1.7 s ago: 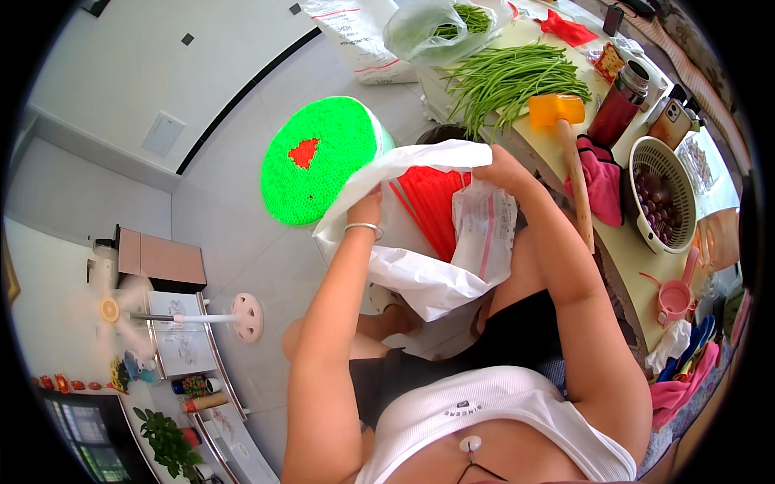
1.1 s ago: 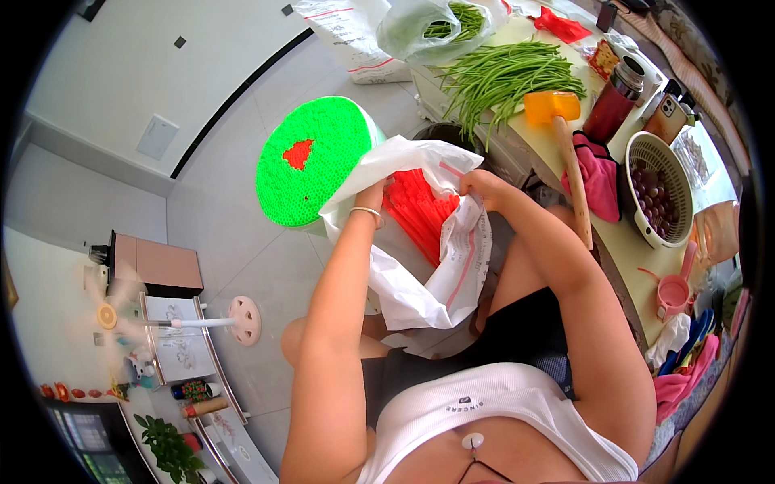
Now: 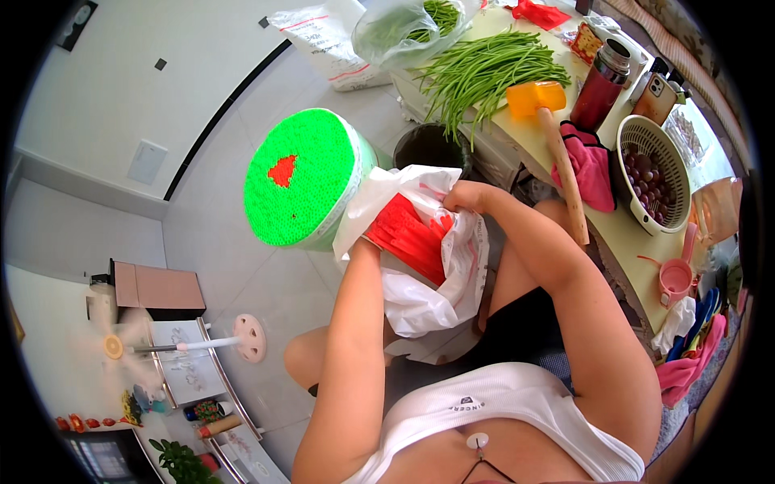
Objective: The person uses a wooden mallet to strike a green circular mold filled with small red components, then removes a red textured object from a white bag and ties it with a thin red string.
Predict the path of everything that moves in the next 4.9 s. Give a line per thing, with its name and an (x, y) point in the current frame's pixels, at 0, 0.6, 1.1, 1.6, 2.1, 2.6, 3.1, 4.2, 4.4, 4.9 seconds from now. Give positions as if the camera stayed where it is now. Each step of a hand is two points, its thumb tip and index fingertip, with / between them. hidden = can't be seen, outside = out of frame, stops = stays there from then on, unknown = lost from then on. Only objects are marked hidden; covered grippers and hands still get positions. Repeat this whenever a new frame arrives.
bundle of red plastic straws: (408, 236) (415, 253) (428, 263) (420, 267) (432, 275) (434, 269) (436, 242) (394, 249) (392, 243) (387, 242)
white woven bag: (430, 278) (445, 274) (459, 295) (444, 304) (458, 296) (458, 302) (452, 296) (395, 322) stops
left hand: (369, 184)/(393, 180) (390, 208)/(414, 199) (419, 221)/(447, 217) (405, 219)/(438, 218) (441, 235)/(461, 237) (415, 288)/(404, 246) (441, 297)/(412, 248) (431, 271)/(414, 256) (418, 272)/(404, 258) (411, 253)/(374, 229)
right hand: (448, 212)/(448, 214) (436, 179)/(438, 186) (439, 203)/(452, 199) (427, 192)/(408, 184) (446, 218)/(446, 213) (464, 220)/(465, 218) (427, 191)/(418, 202) (410, 221)/(391, 238) (400, 226)/(392, 234) (399, 225)/(381, 210)

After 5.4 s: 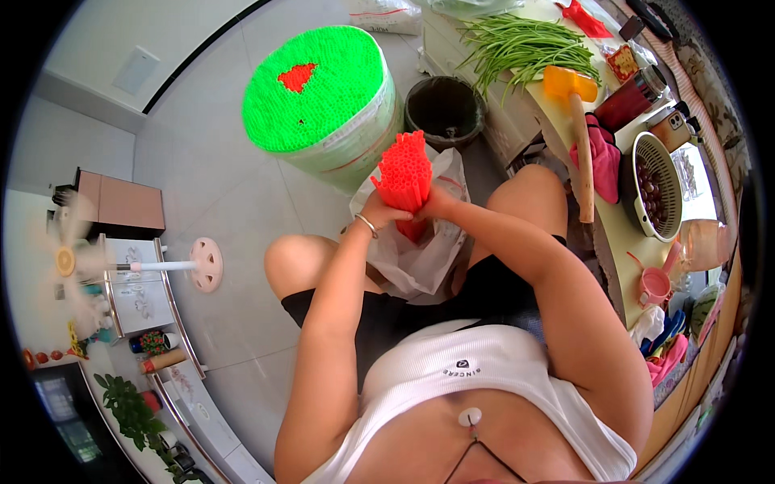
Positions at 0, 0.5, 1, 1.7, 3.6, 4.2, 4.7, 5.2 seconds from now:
bundle of red plastic straws: (406, 181) (387, 170) (363, 164) (359, 160) (372, 169) stops
left hand: (409, 218)/(407, 189) (395, 202)/(382, 174) (367, 183)/(353, 165) (367, 183)/(350, 168) (388, 179)/(369, 155) (382, 174)/(361, 152) (378, 175)/(359, 155) (375, 177)/(358, 158)
right hand: (409, 221)/(406, 185) (386, 198)/(385, 164) (379, 176)/(384, 148) (375, 175)/(378, 148) (369, 191)/(373, 135) (400, 185)/(398, 143) (395, 271)/(392, 265) (398, 195)/(406, 163)

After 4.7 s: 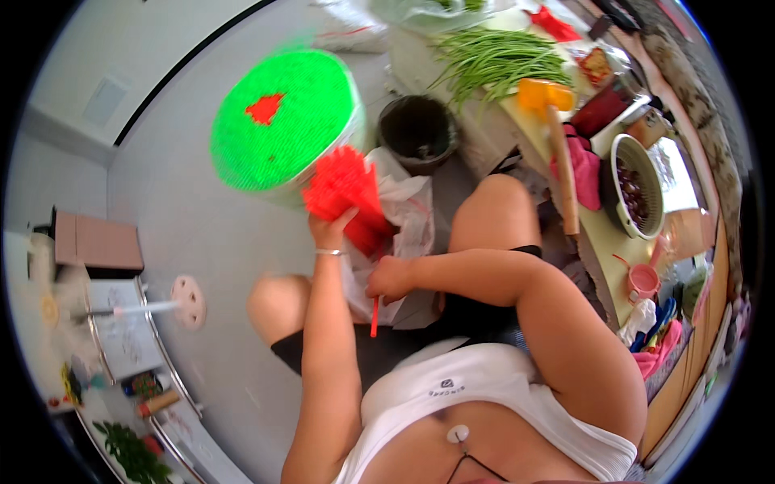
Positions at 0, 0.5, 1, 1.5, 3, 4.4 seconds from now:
bundle of red plastic straws: (348, 196) (346, 195) (349, 198) (346, 213) (348, 206) (369, 199)
left hand: (356, 206)/(335, 187) (353, 208)/(334, 189) (361, 232)/(349, 200) (366, 230)/(347, 202) (380, 234)/(367, 203) (378, 238)/(375, 203)
right hand: (383, 300)/(378, 295) (378, 223)/(382, 190) (356, 224)/(336, 182) (358, 236)/(331, 193) (390, 236)/(381, 210) (407, 198)/(396, 188)

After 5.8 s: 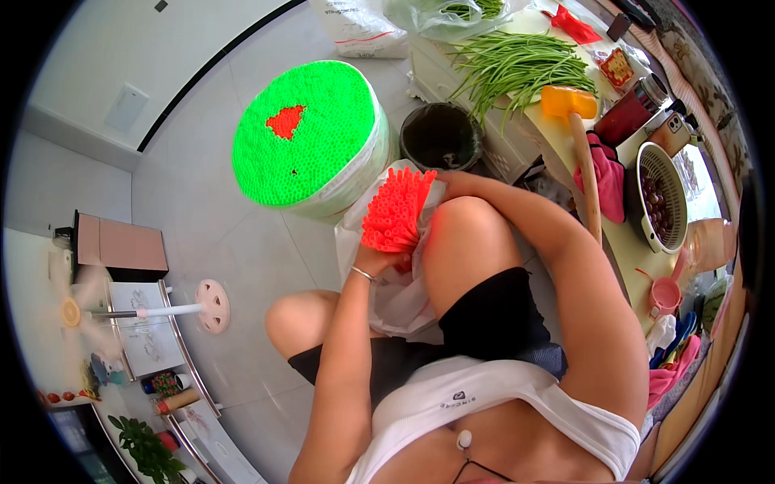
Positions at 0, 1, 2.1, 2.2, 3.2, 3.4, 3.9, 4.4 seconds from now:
bundle of red plastic straws: (396, 214) (384, 221) (386, 215) (389, 213) (384, 217) (376, 220) (372, 233) (376, 243)
white woven bag: (395, 284) (403, 290) (427, 269) (428, 269) (418, 292) (417, 298) (424, 299) (426, 300)
left hand: (405, 260)/(400, 226) (393, 243)/(352, 215) (393, 238)/(363, 216) (394, 237)/(364, 215) (395, 258)/(376, 234) (391, 254)/(375, 238) (392, 250)/(382, 236) (402, 253)/(389, 233)
right hand: (435, 204)/(429, 183) (413, 217)/(412, 211) (409, 293)/(414, 257) (408, 285)/(417, 252) (393, 241)/(393, 213) (395, 241)/(397, 218) (400, 284)/(405, 224) (414, 287)/(406, 238)

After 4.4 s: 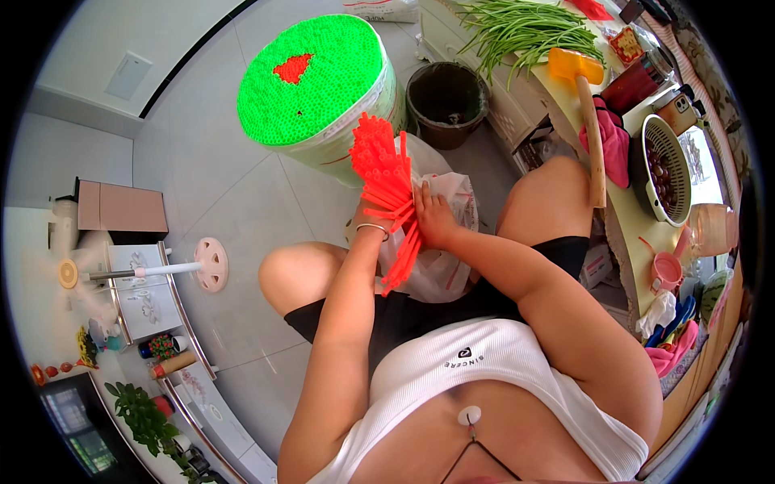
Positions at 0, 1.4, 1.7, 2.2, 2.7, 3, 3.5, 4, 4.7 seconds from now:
bundle of red plastic straws: (387, 188) (389, 176) (381, 178) (402, 149) (373, 197) (381, 195) (404, 209) (396, 210) (380, 245)
left hand: (413, 198)/(402, 177) (412, 202)/(395, 210) (412, 208)/(391, 217) (406, 208)/(409, 208) (328, 171)/(357, 155) (334, 186)/(366, 167) (428, 205)/(397, 140) (419, 181)/(412, 137) (359, 209)/(370, 209)
right hand: (422, 237)/(418, 186) (425, 209)/(424, 201) (414, 204)/(418, 205) (412, 216)/(419, 206) (417, 227)/(413, 226) (419, 214)/(417, 212) (423, 217)/(422, 218) (424, 215)/(423, 214) (413, 232)/(412, 232)

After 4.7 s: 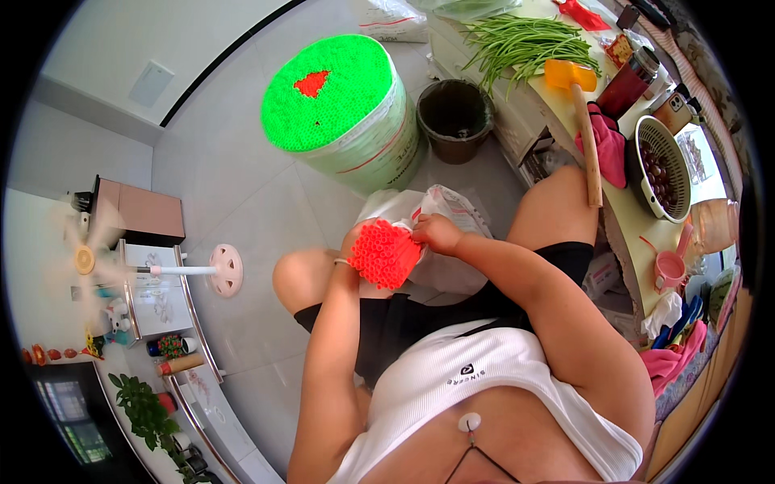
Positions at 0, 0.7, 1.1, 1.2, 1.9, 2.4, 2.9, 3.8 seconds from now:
bundle of red plastic straws: (385, 253) (368, 208) (380, 192) (382, 188) (377, 198) (426, 164) (436, 161) (429, 181)
white woven bag: (436, 250) (441, 205) (446, 208) (453, 207) (438, 212) (434, 228) stops
left hand: (365, 218)/(376, 218) (420, 226)/(421, 235) (421, 188)/(444, 200) (418, 186)/(438, 190) (418, 214)/(419, 216) (424, 217)/(424, 219) (425, 201)/(422, 203) (420, 196)/(417, 199)
right hand: (417, 240)/(415, 239) (407, 190)/(402, 186) (423, 194)/(418, 185) (428, 199)/(420, 190) (439, 209)/(427, 203) (451, 125)/(439, 120) (457, 140)/(453, 129) (387, 143)/(384, 111)

